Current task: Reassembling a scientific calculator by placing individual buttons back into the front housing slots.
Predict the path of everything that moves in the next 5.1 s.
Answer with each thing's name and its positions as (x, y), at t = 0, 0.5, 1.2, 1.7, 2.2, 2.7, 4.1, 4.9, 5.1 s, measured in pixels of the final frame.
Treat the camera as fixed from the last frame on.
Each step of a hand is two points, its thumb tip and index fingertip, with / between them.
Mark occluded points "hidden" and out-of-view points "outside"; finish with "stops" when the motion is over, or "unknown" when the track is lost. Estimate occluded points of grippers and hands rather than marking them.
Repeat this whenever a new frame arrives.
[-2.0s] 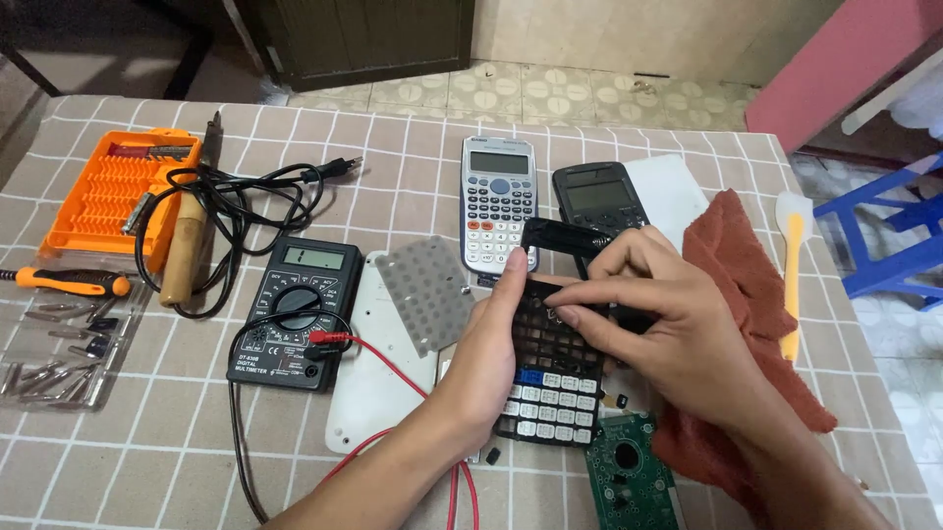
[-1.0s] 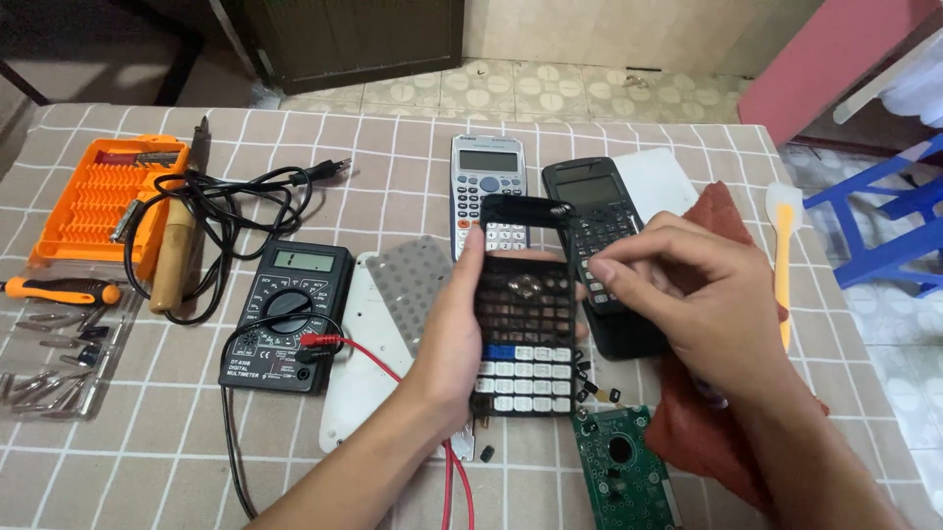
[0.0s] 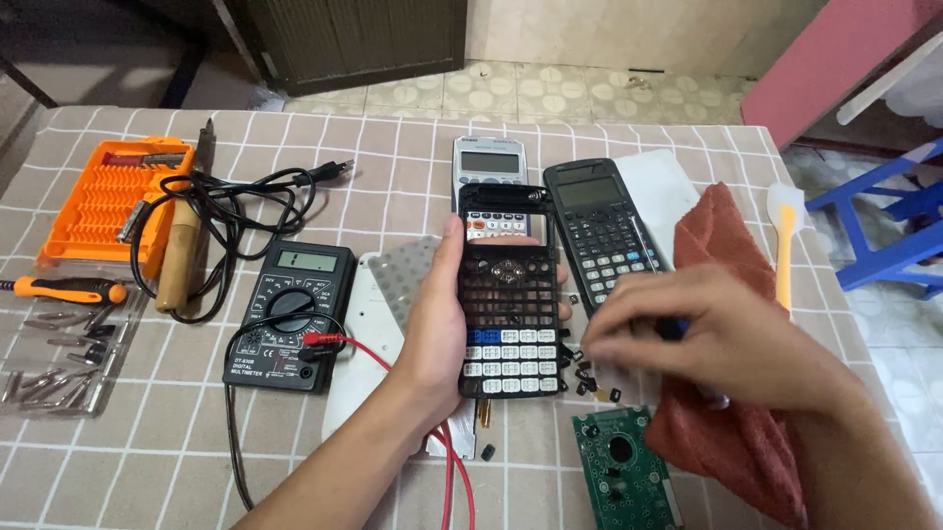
black calculator front housing: (508, 293) (521, 301) (523, 306) (528, 310) (532, 319) (528, 314) (516, 301) (500, 287) (513, 295)
small black calculator button: (581, 355) (574, 270) (562, 280) (572, 275) (573, 288) (569, 295) hidden hidden hidden
left hand: (453, 220)/(540, 244) (465, 223)/(556, 255) (473, 224)/(561, 259) (485, 232)/(567, 269) (501, 234)/(576, 280) (487, 228)/(568, 274) (468, 221)/(555, 259) (441, 212)/(533, 241) (457, 216)/(549, 249)
right hand: (589, 376)/(579, 374) (589, 279)/(584, 261) (572, 288)/(564, 276) (573, 290)/(576, 273) (575, 303)/(578, 281) (582, 302)/(576, 284) (587, 292)/(574, 277) (572, 300)/(575, 287) (592, 267)/(593, 256)

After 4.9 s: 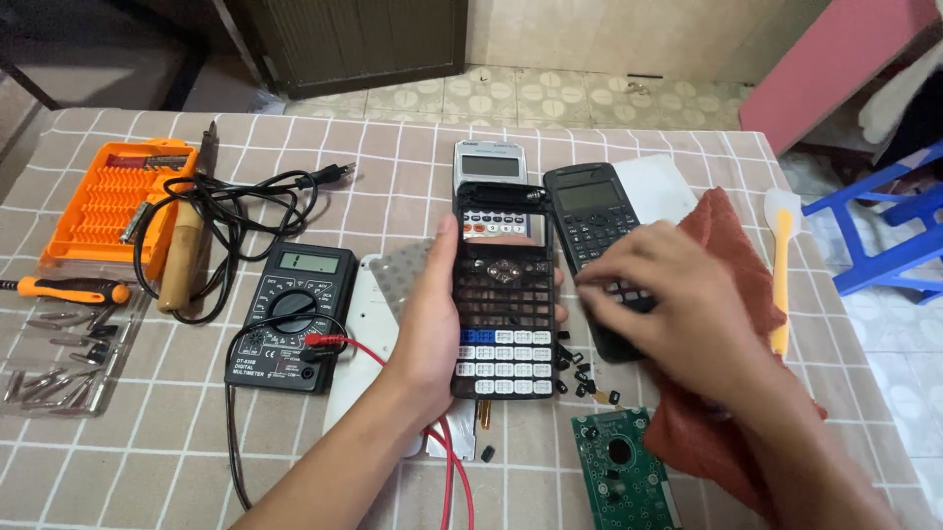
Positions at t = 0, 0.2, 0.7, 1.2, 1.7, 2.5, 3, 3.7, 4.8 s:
black calculator front housing: (504, 293) (516, 301) (528, 313) (526, 313) (527, 313) (529, 316) (529, 317) (524, 310) (392, 225)
left hand: (446, 218)/(536, 247) (461, 222)/(552, 255) (483, 235)/(564, 274) (481, 229)/(565, 272) (480, 232)/(560, 271) (487, 235)/(566, 271) (486, 236)/(564, 275) (473, 228)/(563, 271) (307, 162)/(418, 168)
right hand: (574, 306)/(577, 293) (595, 274)/(596, 263) (565, 297)/(567, 289) (566, 308)/(568, 272) (564, 312)/(559, 295) (566, 307)/(554, 289) (566, 302)/(566, 294) (594, 278)/(591, 263) (554, 334)/(543, 326)

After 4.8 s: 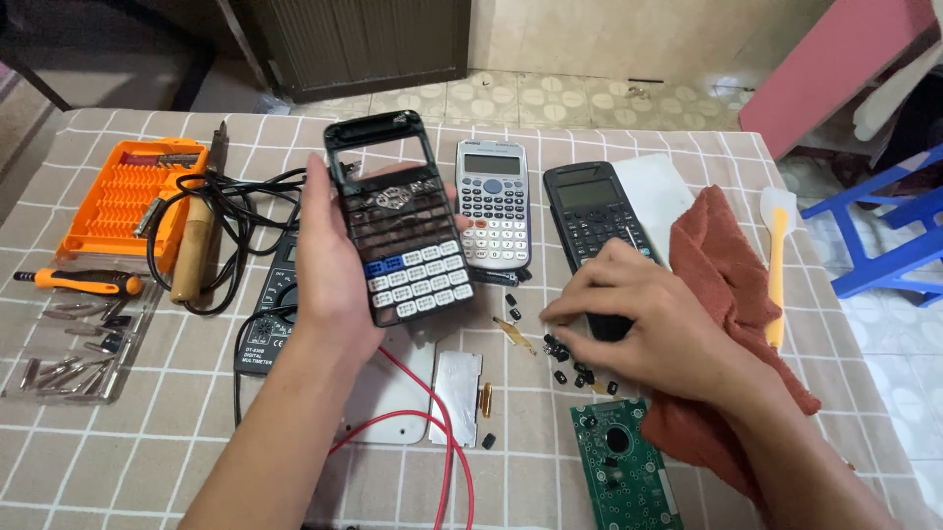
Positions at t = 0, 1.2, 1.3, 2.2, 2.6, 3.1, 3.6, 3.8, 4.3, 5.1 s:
black calculator front housing: (398, 219) (441, 246) (457, 256) (502, 291) (501, 290) (498, 286) (500, 293) stops
small black calculator button: hidden (547, 333) (551, 320) (465, 258) (468, 258) hidden hidden hidden hidden hidden
left hand: (317, 158)/(423, 164) (371, 178)/(465, 201) (390, 184)/(481, 211) (442, 214)/(512, 220) stops
right hand: (555, 326)/(544, 318) (547, 346)/(549, 338) (549, 334)/(548, 323) (473, 263)/(465, 244) (479, 264)/(467, 246) (479, 273)/(461, 258) stops

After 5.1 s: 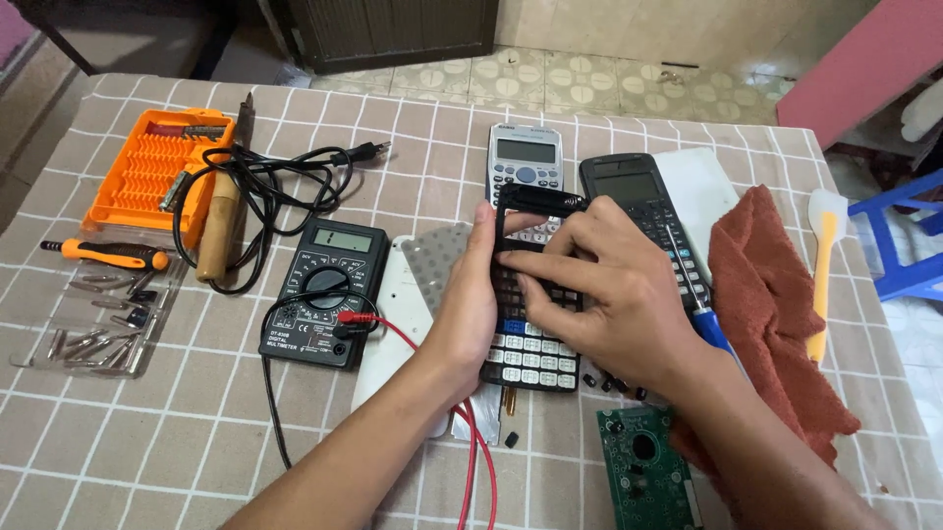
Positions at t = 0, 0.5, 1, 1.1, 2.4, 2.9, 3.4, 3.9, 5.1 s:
black calculator front housing: (535, 290) (536, 291) (535, 288) (526, 272) (495, 247) (551, 304) stops
small black calculator button: hidden hidden hidden hidden (581, 220) (535, 267) stops
left hand: (482, 204)/(551, 218) (482, 203)/(551, 218) (477, 203)/(548, 213) (468, 200)/(544, 205) (406, 168)/(488, 170) (494, 220)/(563, 230) stops
right hand: (521, 266)/(501, 253) (520, 268)/(501, 252) (533, 268)/(519, 244) (548, 261)/(540, 224) (580, 237)/(579, 212) (540, 280)/(536, 254) (545, 291)/(540, 248) (543, 283)/(538, 264) (539, 284)/(535, 269)

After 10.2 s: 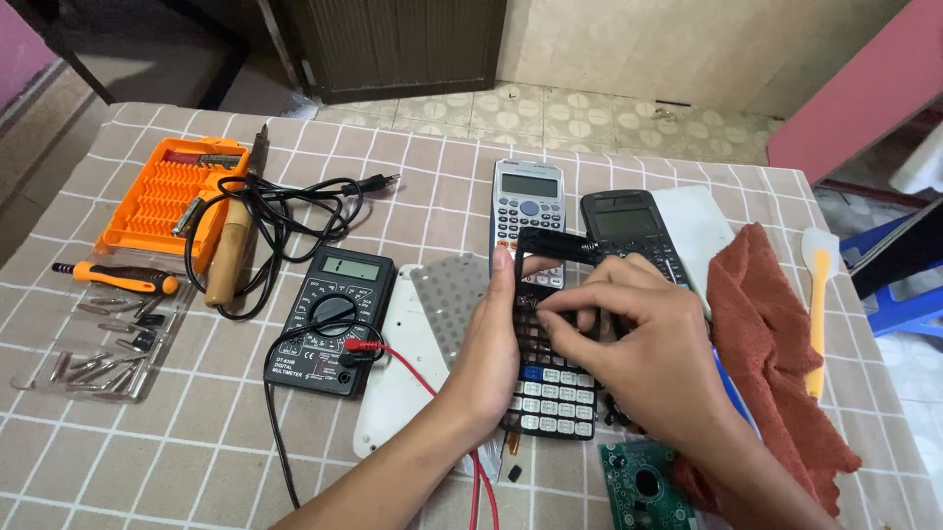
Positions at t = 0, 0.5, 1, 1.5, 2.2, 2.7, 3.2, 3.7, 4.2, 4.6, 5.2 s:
black calculator front housing: (554, 336) (554, 335) (556, 338) (556, 338) (553, 334) (551, 333) (553, 334) (549, 328) (525, 303) (520, 298) (513, 297)
small black calculator button: hidden hidden hidden hidden hidden hidden hidden hidden hidden (615, 407) (597, 327)
left hand: (495, 252)/(568, 262) (492, 251)/(567, 260) (499, 251)/(571, 263) (500, 251)/(573, 266) (493, 249)/(570, 262) (492, 247)/(568, 261) (491, 246)/(568, 261) (488, 246)/(564, 261) (460, 226)/(534, 238) (449, 222)/(525, 226) (441, 221)/(517, 225)
right hand: (543, 314)/(540, 305) (542, 310)/(535, 295) (541, 314)/(533, 299) (541, 312)/(538, 303) (547, 314)/(537, 300) (545, 314)/(535, 297) (549, 309)/(540, 294) (594, 278)/(585, 264) (669, 314)/(650, 312) (620, 421)/(611, 399) (596, 344)/(594, 332)

